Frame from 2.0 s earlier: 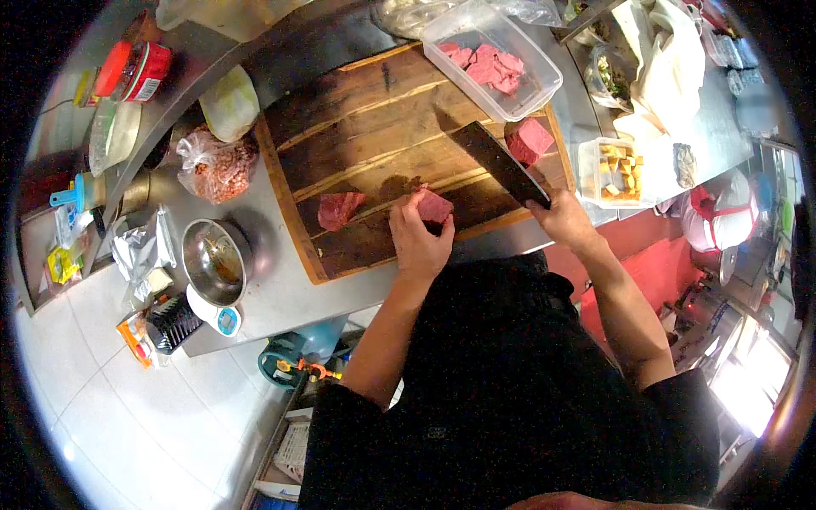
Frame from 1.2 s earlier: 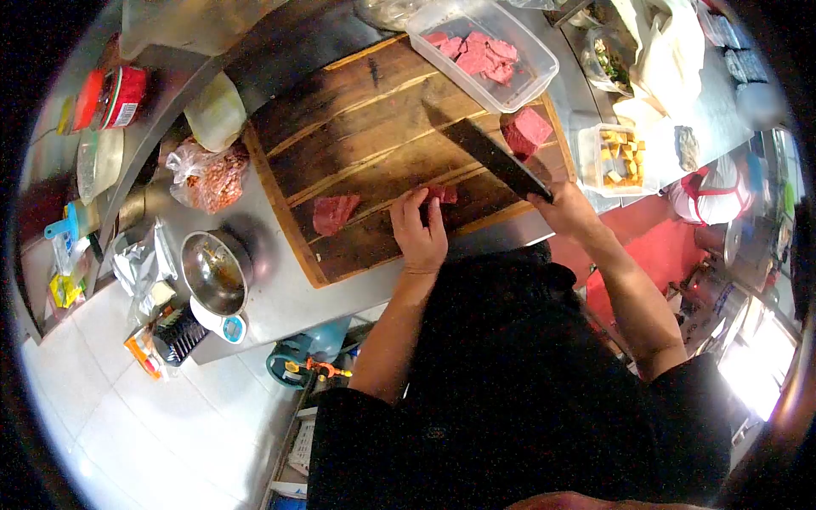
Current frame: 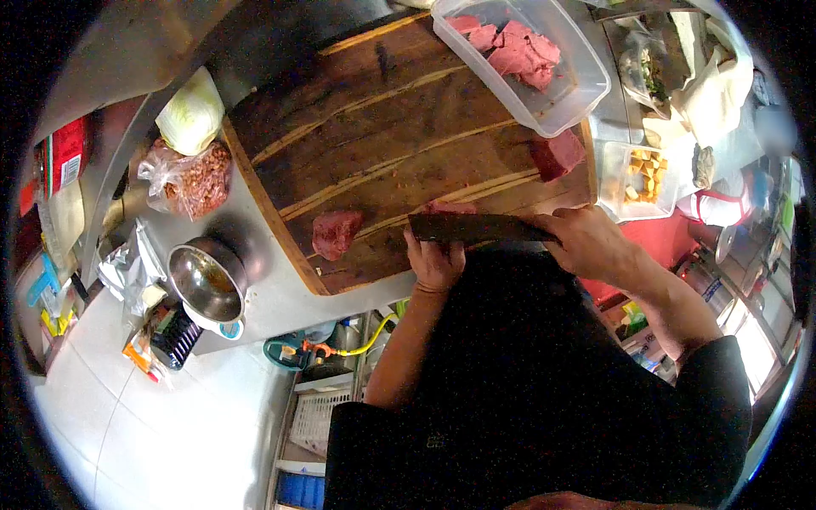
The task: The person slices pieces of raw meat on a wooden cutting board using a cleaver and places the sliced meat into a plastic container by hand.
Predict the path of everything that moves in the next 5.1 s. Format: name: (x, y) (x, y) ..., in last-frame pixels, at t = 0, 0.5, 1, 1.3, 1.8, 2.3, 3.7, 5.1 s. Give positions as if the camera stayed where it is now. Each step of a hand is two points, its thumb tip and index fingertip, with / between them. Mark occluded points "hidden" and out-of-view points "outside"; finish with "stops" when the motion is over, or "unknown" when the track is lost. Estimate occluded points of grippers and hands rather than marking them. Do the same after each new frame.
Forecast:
cleaver with wooden handle: (479, 228) (478, 227) (466, 225) (458, 224) (444, 220) (434, 188) (450, 223) (464, 230)
right hand: (549, 242)/(525, 216) (548, 245)/(545, 226) (540, 233)/(516, 207) (536, 239)/(516, 215) (526, 236)/(510, 212) (494, 207)/(513, 204) (522, 241)/(511, 220) (535, 248)/(522, 225)

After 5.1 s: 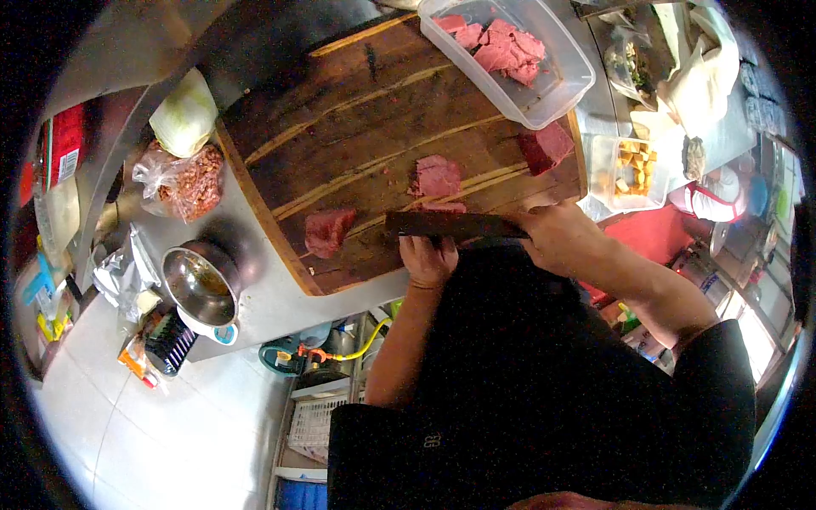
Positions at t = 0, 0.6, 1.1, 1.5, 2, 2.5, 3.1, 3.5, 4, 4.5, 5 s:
cleaver with wooden handle: (455, 224) (420, 214) (447, 225) (458, 228) (447, 224) (417, 209) (453, 181) (517, 171) (524, 176) (533, 183) (536, 181)
block of raw meat: (442, 208) (443, 209) (443, 209) (443, 210) (442, 209) (447, 216) (443, 215) (454, 220) stops
bunch of raw meat slices: (436, 176) (436, 176) (436, 176) (436, 176) (436, 176) (436, 176) (436, 176) (446, 176) (444, 180) (441, 189) (419, 174)
left hand: (443, 229)/(421, 209) (442, 225)/(429, 218) (434, 228)/(425, 217) (438, 228)/(420, 210) (438, 226)/(422, 211) (438, 224)/(429, 219) (436, 220)/(426, 213) (437, 179)/(422, 145) (445, 184)/(448, 164) (449, 199)/(443, 186) (431, 185)/(426, 176)
right hand: (527, 239)/(513, 217) (495, 231)/(499, 221) (518, 239)/(511, 223) (527, 244)/(512, 221) (522, 243)/(506, 221) (480, 217)/(497, 212) (502, 208)/(513, 195) (550, 214)/(551, 201) (551, 219)/(552, 210) (556, 225)/(554, 219) (556, 223)/(554, 218)

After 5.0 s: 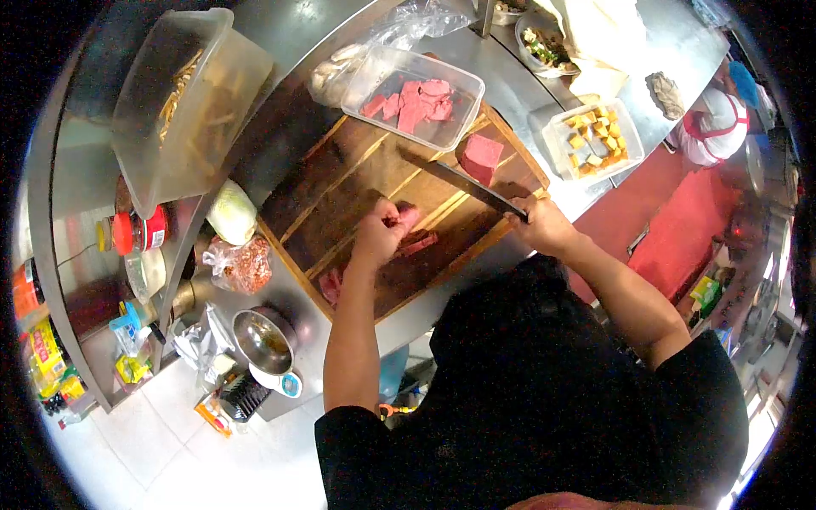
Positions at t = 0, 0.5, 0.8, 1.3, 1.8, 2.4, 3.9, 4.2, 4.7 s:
cleaver with wooden handle: (478, 190) (478, 186) (479, 185) (474, 188) (476, 187) (462, 212) (447, 229) (443, 229) (434, 227)
block of raw meat: (418, 245) (418, 245) (418, 245) (420, 243) (435, 222) (435, 219) (430, 210) (435, 215) (437, 215)
bunch of raw meat slices: (404, 222) (406, 124) (422, 119) stops
left hand: (405, 225)/(398, 219) (396, 120)/(385, 113) (384, 131)/(383, 124) (420, 250)/(416, 235) (437, 232)/(431, 206) (428, 226)/(423, 220) (429, 218)/(430, 210) (435, 229)/(431, 216) (432, 229)/(426, 221)
right hand: (510, 217)/(512, 214) (510, 216)/(513, 213) (511, 216)/(514, 212) (507, 221)/(512, 213) (506, 217)/(511, 211) (499, 225)/(499, 216) (505, 236)/(491, 220) (503, 238)/(493, 226) (490, 238)/(492, 229)

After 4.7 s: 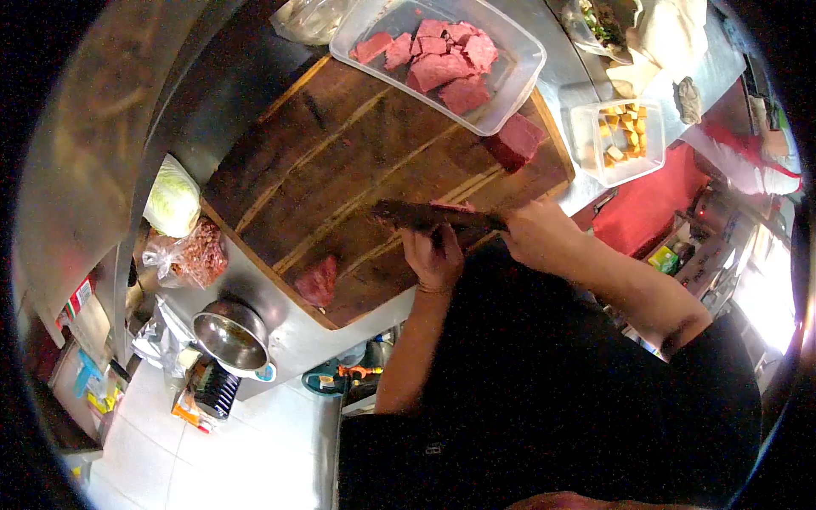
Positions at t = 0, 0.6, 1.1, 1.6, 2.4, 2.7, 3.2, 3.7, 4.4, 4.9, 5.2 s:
cleaver with wooden handle: (441, 217) (461, 219) (470, 230) (460, 230) (454, 226) (456, 225) (449, 220) (432, 195) (524, 227) (519, 225) (489, 227)
block of raw meat: (451, 207) (446, 219) (452, 211) (451, 213) (451, 212) (452, 212) (452, 212) (445, 212) (467, 204) (434, 208) (444, 207)
bunch of raw meat slices: hidden (428, 180) (428, 180) (428, 180) (428, 180) (428, 180) (428, 180) (444, 183) (455, 179) (424, 180) (434, 180)
left hand: (442, 221)/(437, 214) (431, 223)/(423, 218) (445, 224)/(437, 210) (449, 231)/(433, 214) (447, 228)/(438, 213) (455, 229)/(445, 213) (446, 227)/(429, 215) (437, 219)/(426, 211) (482, 199)/(454, 171) (448, 205)/(412, 186) (460, 205)/(426, 180)
right hand: (513, 240)/(512, 226) (522, 241)/(522, 224) (531, 255)/(526, 234) (530, 256)/(524, 235) (527, 251)/(520, 234) (524, 247)/(519, 231) (513, 242)/(515, 227) (489, 233)/(496, 218) (534, 262)/(541, 270) (532, 262)/(542, 270) (506, 264)/(506, 254)

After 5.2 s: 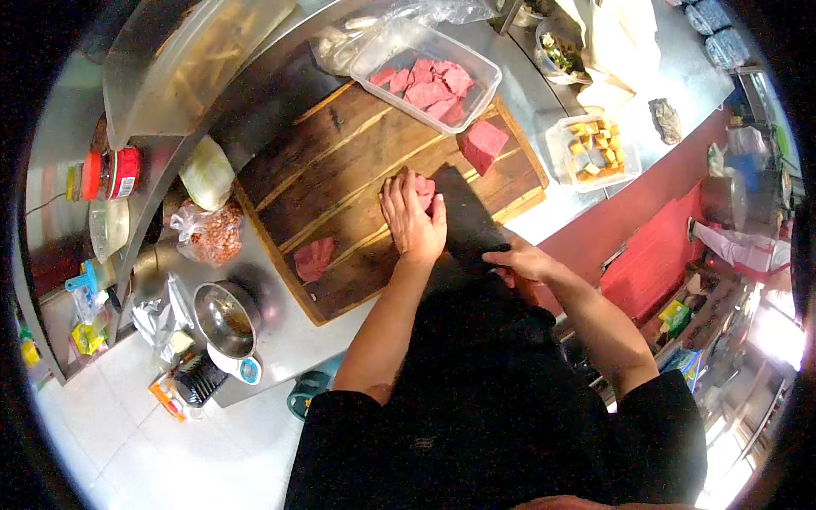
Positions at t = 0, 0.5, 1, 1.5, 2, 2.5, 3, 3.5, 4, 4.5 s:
cleaver with wooden handle: (468, 223) (477, 139) (565, 171) (558, 181) (487, 202) (494, 203) (473, 203) (477, 207) (439, 223) (486, 133)
block of raw meat: (483, 145) (483, 145) (483, 145) (487, 146) (337, 227) (325, 213) stops
bunch of raw meat slices: (425, 189) (421, 70) (427, 93) stops
left hand: (440, 197)/(410, 169) (441, 83)/(428, 58) (436, 201)/(429, 183) (497, 162)/(475, 123) (357, 233)/(327, 215) (403, 214)/(368, 194) (390, 232)/(368, 213) (421, 224)/(400, 196) (433, 229)/(386, 217) (489, 138)/(420, 99)
right hand: (483, 256)/(486, 252) (482, 180)/(494, 203) (572, 207)/(575, 227) (558, 213)/(560, 230) (509, 236)/(517, 250) (515, 224)/(518, 227) (498, 222)/(501, 221) (502, 228)/(502, 223) (469, 243)/(475, 235) (511, 171)/(514, 161)

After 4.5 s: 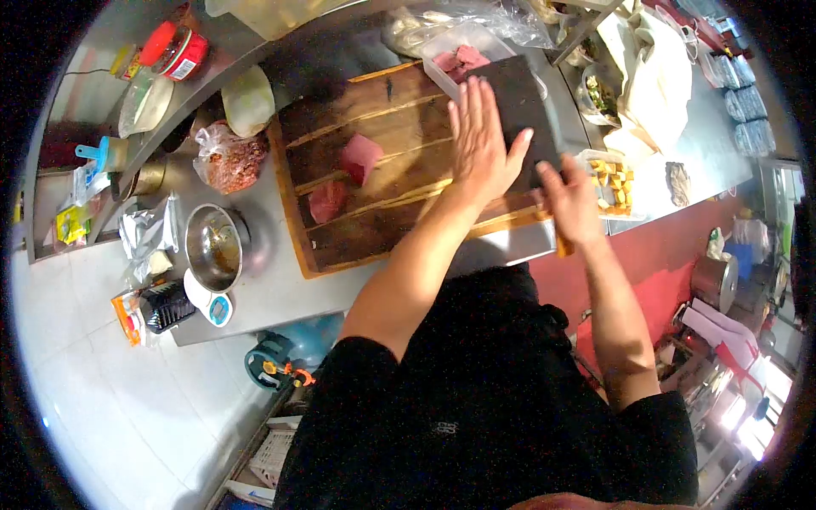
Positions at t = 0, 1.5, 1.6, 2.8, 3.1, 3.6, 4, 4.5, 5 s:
cleaver with wooden handle: (525, 130) (478, 192) (460, 192) (438, 195) (432, 195) (425, 191) (422, 189) (403, 183) (427, 196)
block of raw meat: (360, 158) (427, 193) (427, 191) (430, 183) (430, 197) (431, 198) (428, 189) (425, 196) (428, 185)
left hand: (529, 132)/(481, 83) (422, 201)/(419, 188) (422, 199)/(419, 187) (427, 202)/(418, 189) (425, 217)/(415, 202) (429, 219)/(420, 205) (432, 213)/(419, 202) (426, 206)/(418, 192) (426, 207)/(415, 192)
right hand: (540, 166)/(543, 162) (507, 212)/(505, 206) (498, 213)/(493, 203) (492, 214)/(480, 196) (486, 212)/(475, 196) (481, 208)/(470, 194) (473, 201)/(466, 191) (447, 199)/(453, 193) (482, 216)/(480, 205)

